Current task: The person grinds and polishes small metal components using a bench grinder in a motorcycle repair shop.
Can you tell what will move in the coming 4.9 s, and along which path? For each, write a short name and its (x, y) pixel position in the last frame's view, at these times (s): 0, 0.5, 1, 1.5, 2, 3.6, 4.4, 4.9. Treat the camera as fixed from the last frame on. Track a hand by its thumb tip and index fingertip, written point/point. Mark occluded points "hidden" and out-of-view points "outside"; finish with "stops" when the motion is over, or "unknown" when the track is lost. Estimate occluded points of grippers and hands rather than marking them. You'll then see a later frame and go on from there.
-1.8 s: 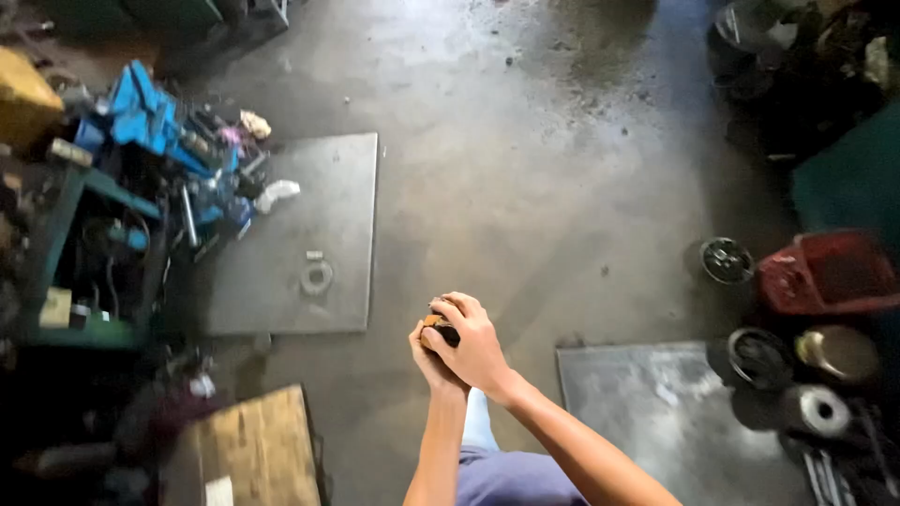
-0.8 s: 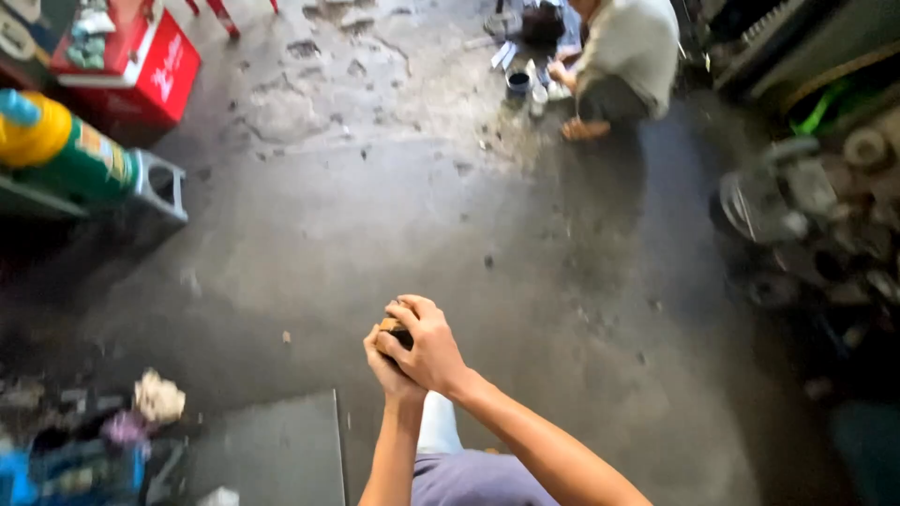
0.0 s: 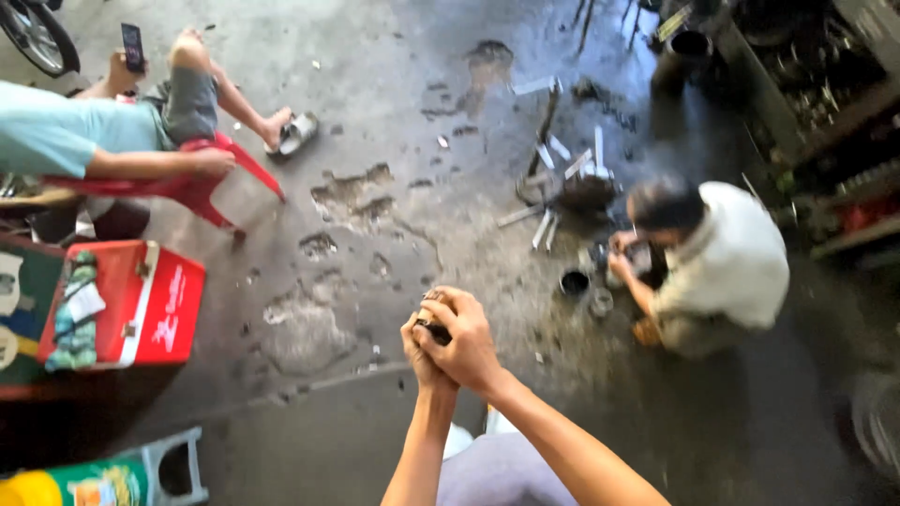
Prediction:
bunch of curved metal clutch shoes: (433, 326) (396, 87) outside outside outside outside outside outside
left hand: (411, 315)/(433, 300) (381, 78)/(399, 68) outside outside outside outside outside outside
right hand: (419, 332)/(426, 305) (381, 70)/(386, 49) outside outside outside outside outside outside

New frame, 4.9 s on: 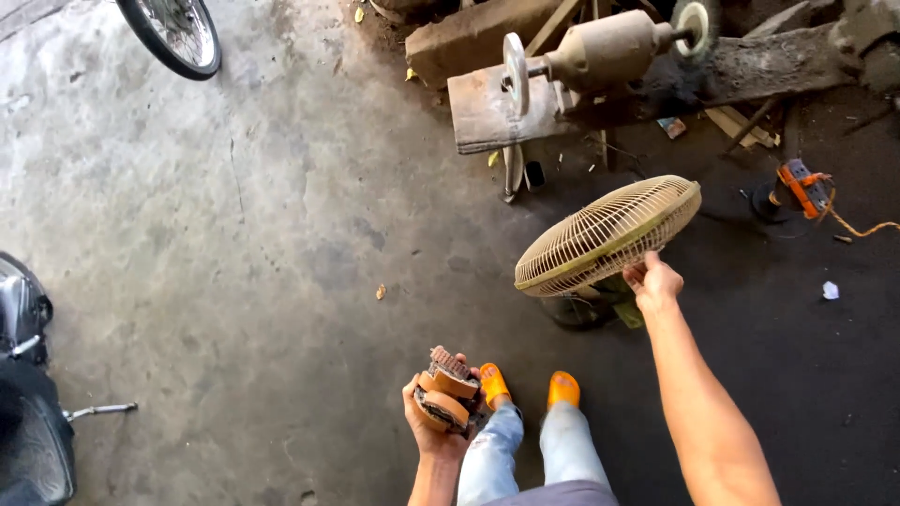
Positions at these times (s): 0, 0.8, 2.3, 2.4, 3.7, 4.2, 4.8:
bunch of curved metal clutch shoes: (447, 392) (444, 196) (472, 148) (471, 148) (482, 119) stops
small dark clutch shoe: hidden hidden hidden hidden (421, 141) (421, 141) (411, 179)
left hand: (415, 375)/(454, 356) (445, 199)/(452, 201) (456, 145)/(459, 151) (457, 147)/(460, 154) (461, 143)/(459, 138) (406, 176)/(405, 175) (403, 189)/(401, 184)
right hand: (652, 250)/(641, 255) (430, 184)/(455, 174) (482, 182)/(485, 185) (482, 181)/(486, 187) (494, 147)/(503, 136) (423, 180)/(424, 171) (414, 190)/(416, 192)

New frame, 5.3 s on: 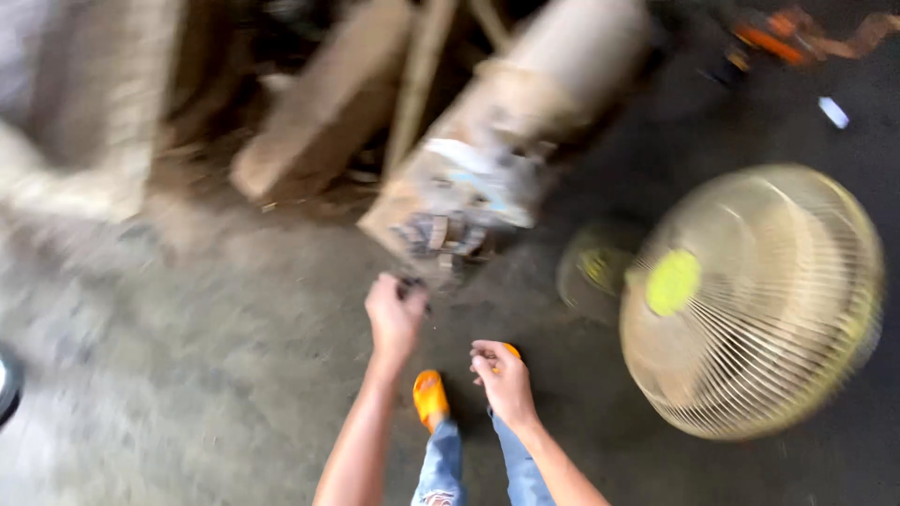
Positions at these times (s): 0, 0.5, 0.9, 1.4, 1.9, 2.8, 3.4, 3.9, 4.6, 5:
black fan power cord with plug: hidden hidden (702, 298) (657, 349) (756, 432) outside outside outside outside outside
left hand: (420, 290)/(408, 285) (413, 282)/(409, 281) (634, 459)/(635, 449) (645, 431)/(638, 421) (690, 473)/(670, 451) outside outside outside outside outside
right hand: (475, 359)/(472, 344) (566, 441)/(565, 435) (699, 411)/(697, 407) (633, 362)/(634, 350) (729, 431)/(713, 435) outside (597, 350)/(582, 350) unknown

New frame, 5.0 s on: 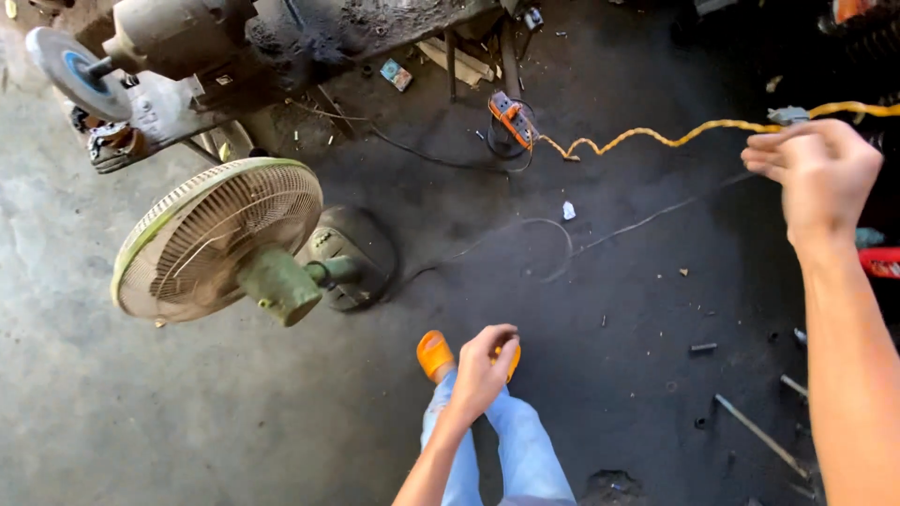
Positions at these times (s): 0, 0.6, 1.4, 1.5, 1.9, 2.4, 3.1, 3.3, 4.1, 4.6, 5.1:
black fan power cord with plug: (661, 214) (534, 202) (533, 179) (533, 179) (535, 183) (541, 190) (532, 194) (530, 197) (516, 217) stops
left hand: (511, 339)/(511, 329) (485, 255)/(487, 252) (496, 191)/(493, 180) (495, 190)/(493, 179) (494, 188)/(492, 179) (493, 187)/(489, 179) (498, 194)/(496, 185) (491, 200)/(488, 194) (321, 360)/(325, 354) (266, 379)/(265, 373) (262, 375)/(261, 370)
right hand: (781, 138)/(770, 135) (558, 137)/(563, 135) (532, 120)/(537, 115) (531, 120)/(536, 116) (535, 120)/(541, 114) (537, 126)/(542, 122) (528, 133)/(535, 127) (550, 137)/(557, 127) (376, 373)/(377, 372) (336, 265)/(330, 241) (319, 286)/(316, 269)

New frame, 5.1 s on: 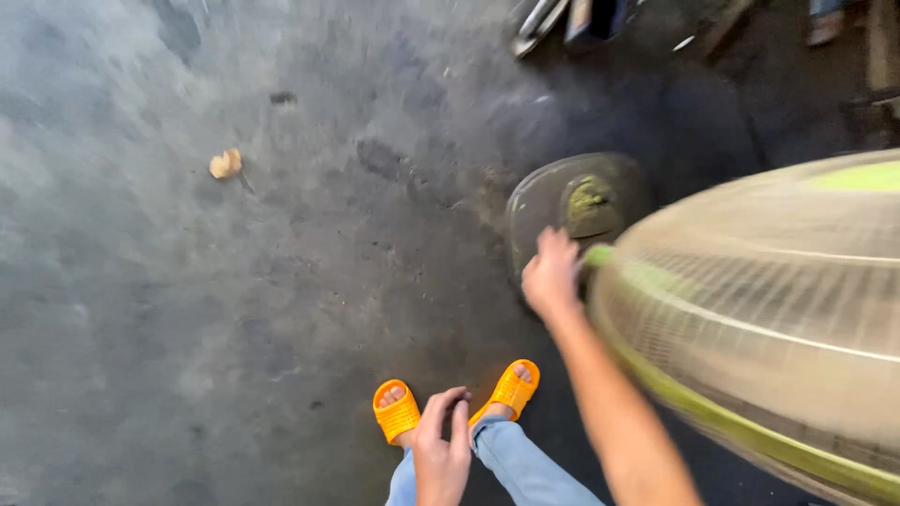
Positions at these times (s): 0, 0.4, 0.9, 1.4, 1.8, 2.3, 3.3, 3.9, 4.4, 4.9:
curved metal clutch shoe: hidden hidden hidden hidden outside outside (663, 82) outside outside outside
left hand: (461, 407)/(462, 396) (552, 498)/(546, 465) (803, 108)/(785, 92) outside outside outside (645, 49)/(648, 35) (684, 46)/(669, 48) (661, 25)/(651, 33) (664, 23)/(655, 33)
right hand: (535, 266)/(543, 238) outside outside (697, 24)/(699, 40) (805, 22)/(827, 17) (619, 108)/(600, 106) (719, 67)/(657, 85) outside outside outside

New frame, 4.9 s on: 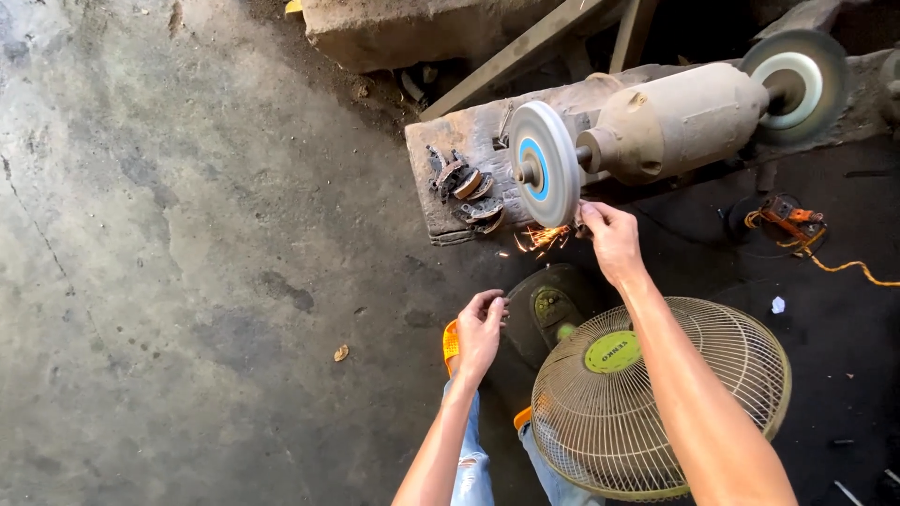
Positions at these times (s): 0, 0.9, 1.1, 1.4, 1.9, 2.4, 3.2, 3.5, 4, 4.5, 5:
curved metal clutch shoe: (581, 221) (567, 310) (556, 314) (559, 305) (560, 335) (527, 286) (491, 293) (483, 299) (495, 315) (520, 303) (542, 303)
curved metal clutch shoe: (488, 222) (486, 222) (482, 222) (492, 281) (561, 313) (573, 302) (579, 224) (584, 225) (591, 245) (608, 286) (573, 307)
left hand: (500, 300)/(503, 292) (500, 241)/(487, 227) (485, 239)/(481, 231) (480, 298)/(484, 279) (555, 318)/(548, 301) (548, 287)/(542, 287) (494, 302)/(488, 287) (487, 307)/(484, 294) (513, 315)/(490, 303) (526, 306)/(532, 298) (550, 302)/(558, 296)
right hand: (584, 205)/(571, 205) (590, 306)/(570, 300) (582, 310)/(562, 303) (583, 305)/(564, 296) (572, 315)/(563, 309) (585, 299)/(569, 305) (571, 209)/(562, 205) (580, 206)/(569, 201) (598, 234)/(581, 225) (616, 284)/(593, 270) (571, 314)/(567, 296)

